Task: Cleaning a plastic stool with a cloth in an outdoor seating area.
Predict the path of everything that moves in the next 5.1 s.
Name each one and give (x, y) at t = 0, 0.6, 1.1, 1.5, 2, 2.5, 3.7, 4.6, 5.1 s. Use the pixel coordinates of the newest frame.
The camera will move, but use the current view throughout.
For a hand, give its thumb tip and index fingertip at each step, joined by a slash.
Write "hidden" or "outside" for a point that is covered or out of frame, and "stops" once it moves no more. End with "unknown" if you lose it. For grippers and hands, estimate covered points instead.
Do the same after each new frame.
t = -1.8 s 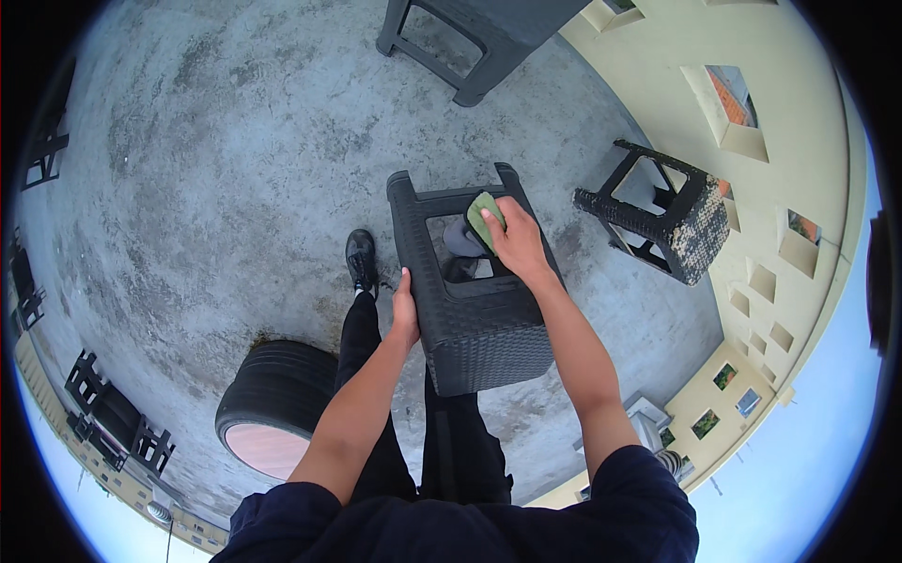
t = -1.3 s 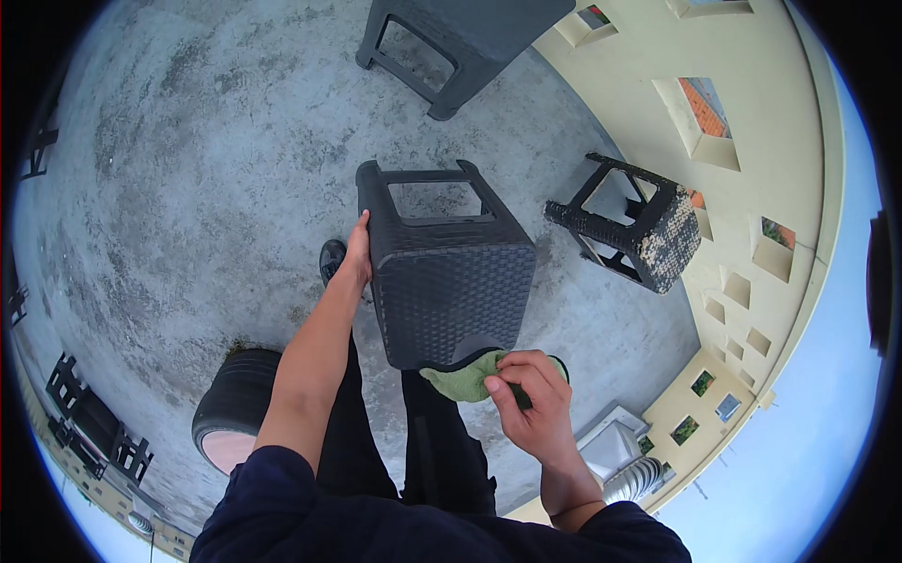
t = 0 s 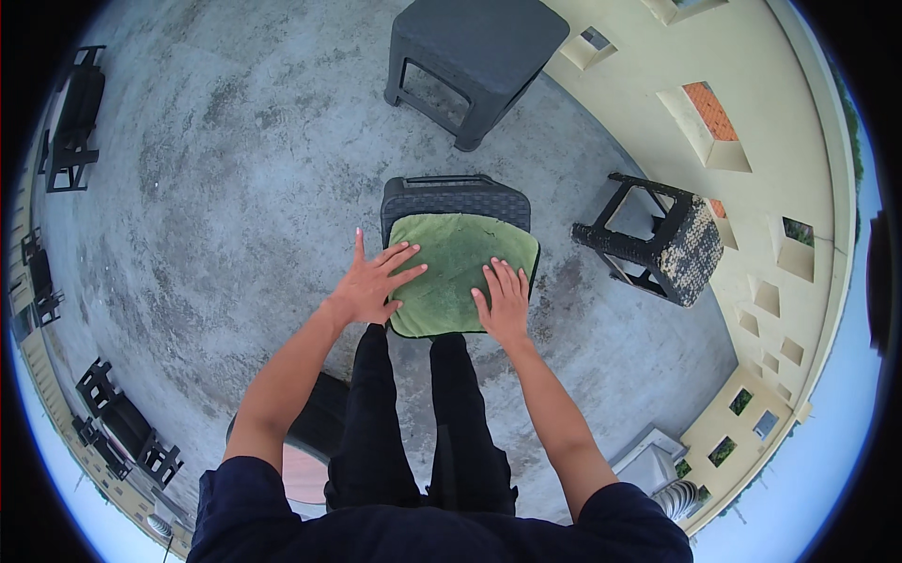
green and gray cloth: (458, 270) (480, 276) (484, 278) (451, 235) (490, 251) (481, 278) (467, 231) (503, 282) (499, 220)
left hand: (410, 295)/(428, 267) (405, 221)/(392, 201) (397, 273)/(380, 248) (405, 273)/(395, 246) (411, 268)/(402, 241) (408, 267)/(398, 240) stops
right hand: (472, 292)/(485, 265) (474, 261)/(500, 228) (458, 281)/(468, 244) (429, 238)/(437, 200) (485, 245)/(507, 213) (456, 284)/(470, 248) (439, 241)/(443, 202) (512, 273)/(539, 268) (499, 206)/(531, 192)

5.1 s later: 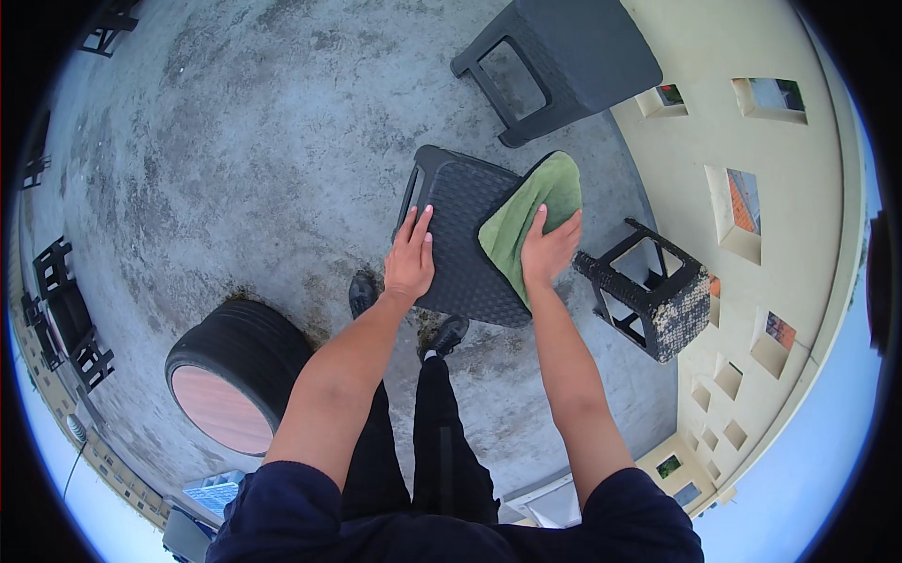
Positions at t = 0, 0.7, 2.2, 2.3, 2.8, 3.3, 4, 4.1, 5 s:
dark gray woven-pattern plastic stool: (476, 236) (476, 236) (456, 314) (456, 329) (510, 473) (526, 546) outside (479, 561) (476, 515)
green and gray cloth: (533, 222) (521, 253) (529, 359) (528, 393) (585, 494) (569, 541) (500, 524) (514, 495) (442, 526)
left hand: (426, 235)/(428, 206) (427, 227)/(416, 203) (393, 274)/(388, 280) (369, 313)/(383, 312) (295, 476)/(364, 445) outside/(344, 536) outside/(339, 560) outside/(357, 557) (318, 533)/(362, 504)
right hand: (539, 209)/(571, 209) (516, 246)/(549, 227) (529, 316)/(516, 303) (531, 339)/(523, 324) (607, 469)/(613, 448) (589, 532)/(607, 505) (477, 536)/(473, 509) (482, 514)/(479, 487) (400, 540)/(387, 506)

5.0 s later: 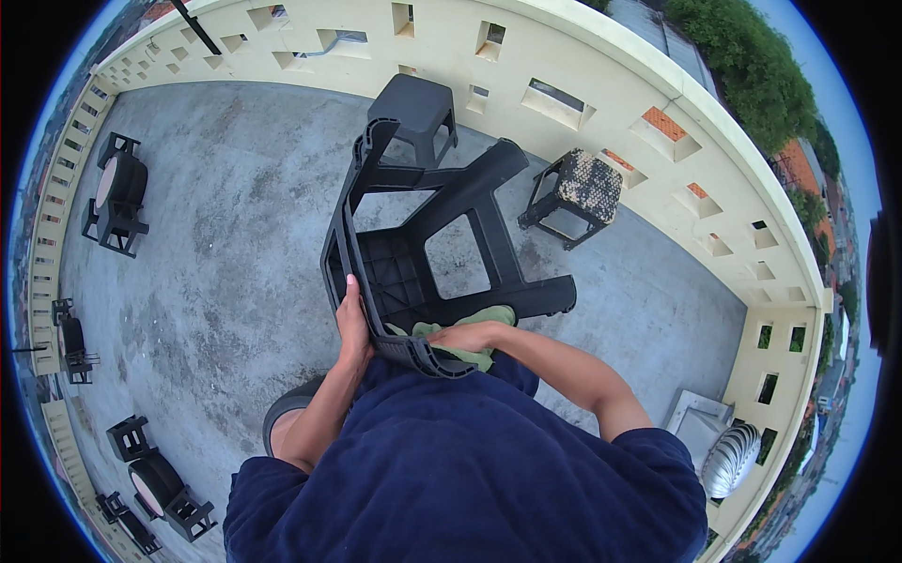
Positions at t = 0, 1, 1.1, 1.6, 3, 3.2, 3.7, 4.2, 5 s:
dark gray woven-pattern plastic stool: (426, 253) (415, 255) (417, 256) (422, 248) (442, 276) (455, 278) (451, 256) (441, 245) (420, 203)
green and gray cloth: (458, 338) (397, 246) (399, 250) (376, 278) (460, 227) (434, 225) (505, 256) (547, 254) (473, 210)
left hand: (347, 276)/(376, 285) (370, 278)/(393, 286) (368, 277)/(391, 284) (344, 271)/(374, 277) (374, 315)/(400, 330) (388, 311)/(412, 328) (374, 288)/(399, 307) (360, 237)/(397, 238) (355, 198)/(377, 176)
right hand: (425, 346)/(418, 343) (372, 223)/(362, 240) (371, 227)/(361, 243) (372, 272)/(353, 279) (472, 202)/(463, 199) (439, 197)/(441, 199) (518, 228)/(493, 225) (533, 309)/(538, 265) (452, 275)/(444, 259)

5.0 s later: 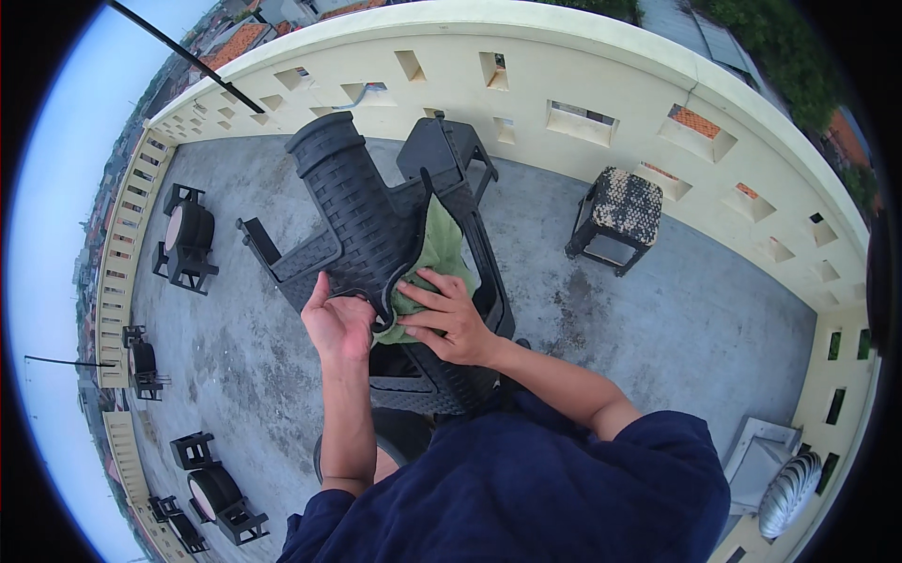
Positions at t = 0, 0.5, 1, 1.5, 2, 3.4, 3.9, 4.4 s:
dark gray woven-pattern plastic stool: (388, 267) (374, 276) (360, 276) (357, 275) (440, 320) (398, 323) (377, 323) (371, 319)
green and gray cloth: (430, 270) (500, 329) (485, 355) (483, 312) (535, 340) (428, 287) (389, 301) (389, 324)
left hand: (325, 272)/(347, 249) (265, 254)/(296, 230) (254, 268)/(282, 238) (236, 226)/(273, 197) (393, 307)/(399, 298) (381, 337)/(376, 321) (367, 332)/(360, 329) (359, 329)/(362, 332)
right hand: (412, 333)/(402, 320) (542, 337)/(517, 329) (474, 323)/(468, 315) (451, 308)/(464, 303) (482, 280)/(482, 305) (403, 292)/(408, 292) (394, 349)/(390, 342) (390, 330)/(378, 317)

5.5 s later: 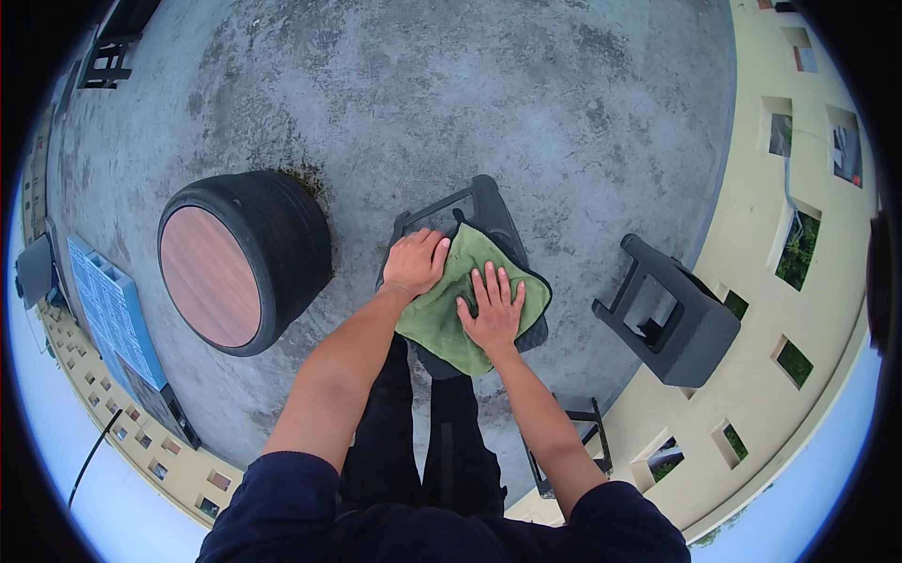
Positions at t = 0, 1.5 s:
dark gray woven-pattern plastic stool: (465, 274) (462, 292)
green and gray cloth: (471, 298) (497, 255)
left hand: (444, 241)/(440, 241) (413, 296)/(404, 298)
right hand: (460, 299)/(475, 270) (522, 246)/(540, 248)

